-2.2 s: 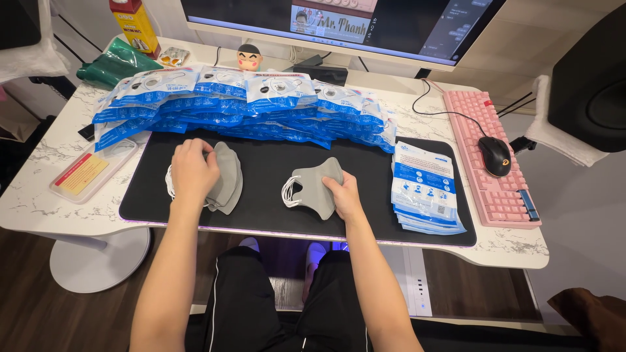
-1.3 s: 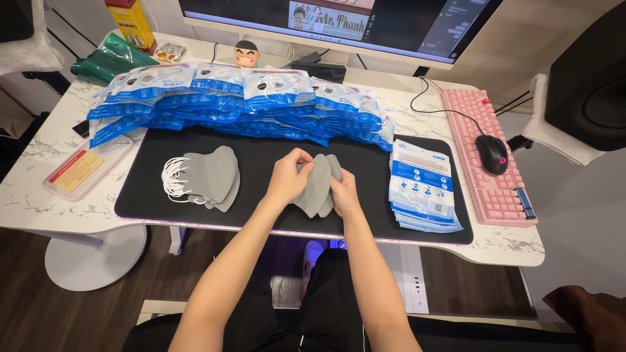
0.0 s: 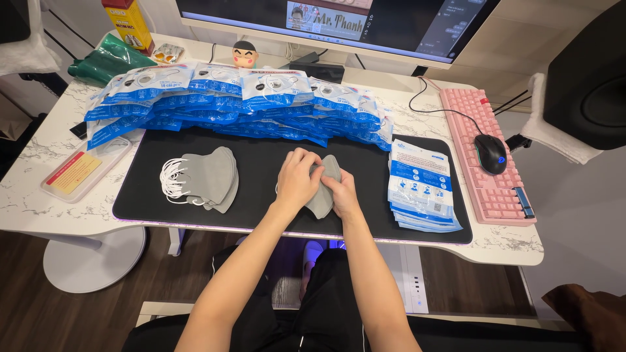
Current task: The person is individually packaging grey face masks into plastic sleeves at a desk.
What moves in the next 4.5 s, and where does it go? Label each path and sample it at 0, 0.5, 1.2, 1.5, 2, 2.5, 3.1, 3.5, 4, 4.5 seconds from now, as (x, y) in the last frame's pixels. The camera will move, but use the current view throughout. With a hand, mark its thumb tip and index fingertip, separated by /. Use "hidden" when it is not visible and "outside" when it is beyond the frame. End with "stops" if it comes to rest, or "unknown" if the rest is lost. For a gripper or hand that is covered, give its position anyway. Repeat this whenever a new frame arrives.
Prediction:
left hand: (321, 169)/(318, 166) (321, 167)/(321, 165) (246, 144)/(246, 142) (211, 155)/(213, 150) (212, 157)/(211, 154) stops

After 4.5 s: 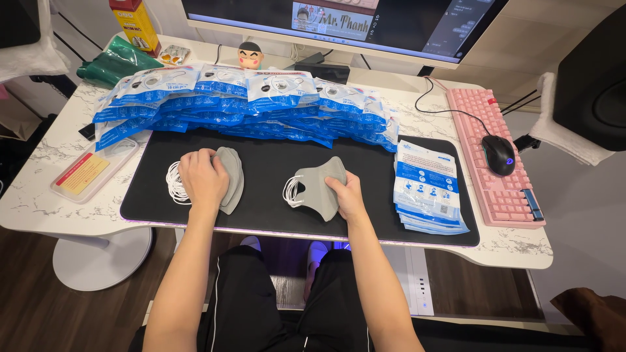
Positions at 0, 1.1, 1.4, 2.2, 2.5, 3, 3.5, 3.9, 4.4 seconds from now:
stack of grey face masks: (319, 189) (320, 188) (336, 189) (329, 188) (328, 187) (319, 187) stops
grey face mask: (227, 176) (268, 176) (323, 189) (331, 188) (328, 188) hidden hidden hidden hidden
left hand: (214, 159)/(214, 157) (267, 151)/(270, 147) (324, 165)/(323, 160) (328, 169)/(324, 162) (328, 169)/(322, 164) (232, 146)/(229, 149) (216, 160)/(218, 158) stops

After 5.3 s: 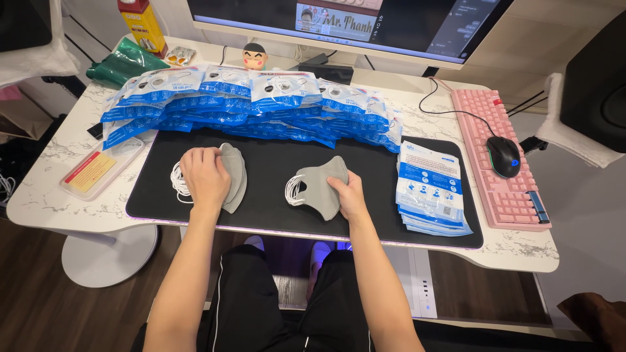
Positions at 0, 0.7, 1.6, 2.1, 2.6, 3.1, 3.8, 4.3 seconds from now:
stack of grey face masks: (321, 188) (338, 186) (328, 187) (320, 188) stops
grey face mask: (228, 172) (325, 185) (325, 189) hidden hidden hidden hidden hidden
left hand: (216, 158)/(219, 155) (318, 166)/(318, 157) (324, 173)/(320, 155) (241, 145)/(240, 140) (222, 159)/(224, 157) (222, 160)/(220, 155) (220, 158)/(220, 159) (218, 156)/(216, 156)

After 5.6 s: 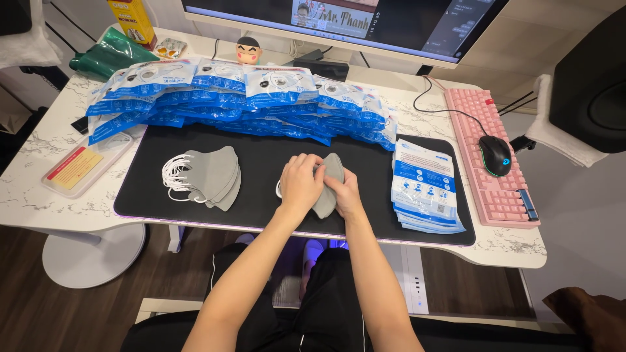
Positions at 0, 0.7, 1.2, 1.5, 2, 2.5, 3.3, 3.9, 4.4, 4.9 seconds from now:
grey face mask: (212, 173) (212, 173) (212, 173) (212, 173) (212, 173) (205, 170) (209, 167) (212, 166) (284, 169) (325, 182)
left hand: (322, 167)/(320, 165) (236, 143)/(234, 143) (213, 155)/(210, 153) (215, 155)/(213, 153) (213, 156)/(213, 152) (209, 156)/(208, 157) (208, 155)/(209, 157) (207, 155)/(206, 154) (279, 155)/(283, 155) (321, 164)/(319, 165)
right hand: (322, 175)/(324, 174) (323, 176)/(323, 172) (323, 176)/(325, 174) (323, 177)/(324, 174) (324, 177)/(325, 174) (323, 177)/(324, 173) (322, 177)/(324, 173) (323, 176)/(323, 172) (323, 176)/(324, 172) (345, 159)/(326, 164)

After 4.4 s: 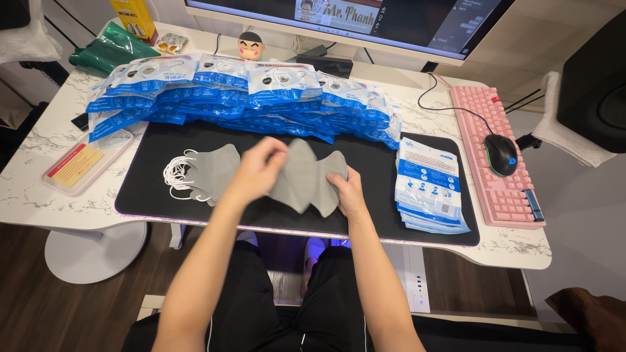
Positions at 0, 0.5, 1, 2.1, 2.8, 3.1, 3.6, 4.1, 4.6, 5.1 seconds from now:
stack of grey face masks: (328, 183) (329, 185) (325, 185) (318, 183) (319, 189) (320, 192) (324, 203) (324, 194) (319, 189) (351, 176)
grey face mask: (291, 176) (331, 184) (333, 185) hidden hidden hidden hidden hidden hidden hidden
blue and white plastic mask sleeve: (428, 179) (428, 179) (428, 179) (428, 182) (329, 170) (309, 149) (300, 153) (292, 168) (280, 162) (278, 164)
left hand: (282, 154)/(286, 153) (324, 163)/(322, 164) (319, 163)/(318, 156) (407, 214)/(415, 212) (291, 140)/(295, 153) (264, 145)/(276, 139) (318, 191)/(334, 161) (322, 186)/(316, 170) (301, 182)/(307, 178) (303, 179)/(308, 177)
right hand: (326, 175)/(327, 170) (349, 158)/(329, 162) (323, 174)/(324, 170) (323, 172)/(326, 170) (328, 174)/(331, 165) (323, 172)/(325, 162) (315, 171)/(319, 167) (314, 173)/(316, 166) (316, 187)/(318, 177) (362, 177)/(360, 165)

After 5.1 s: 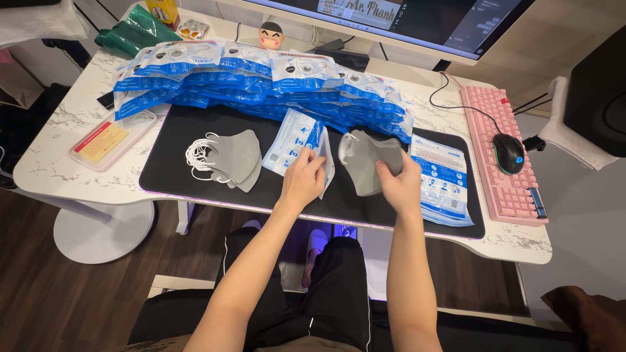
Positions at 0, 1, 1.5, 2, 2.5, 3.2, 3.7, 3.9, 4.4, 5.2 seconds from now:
stack of grey face masks: (370, 162) (341, 170) (350, 165) hidden hidden hidden hidden hidden hidden hidden
blue and white plastic mask sleeve: (298, 149) (306, 147) (325, 156) (338, 163) (334, 174) (328, 184) (326, 191) (325, 190) (324, 193) (322, 197)
left hand: (321, 165)/(325, 163) (326, 172)/(331, 150) (339, 172)/(349, 167) (362, 216)/(368, 173) (319, 153)/(324, 143) (314, 150)/(311, 161) (317, 154)/(316, 163) (316, 154)/(316, 164) (318, 156)/(316, 167) (313, 157)/(309, 170)
right hand: (380, 164)/(379, 152) (337, 164)/(354, 154) (338, 156)/(351, 159) (352, 164)/(364, 162) (363, 158)/(363, 144) (356, 157)/(355, 158) (344, 166)/(347, 156) (345, 163)/(346, 163) (329, 162)/(331, 162) (312, 160)/(315, 158)

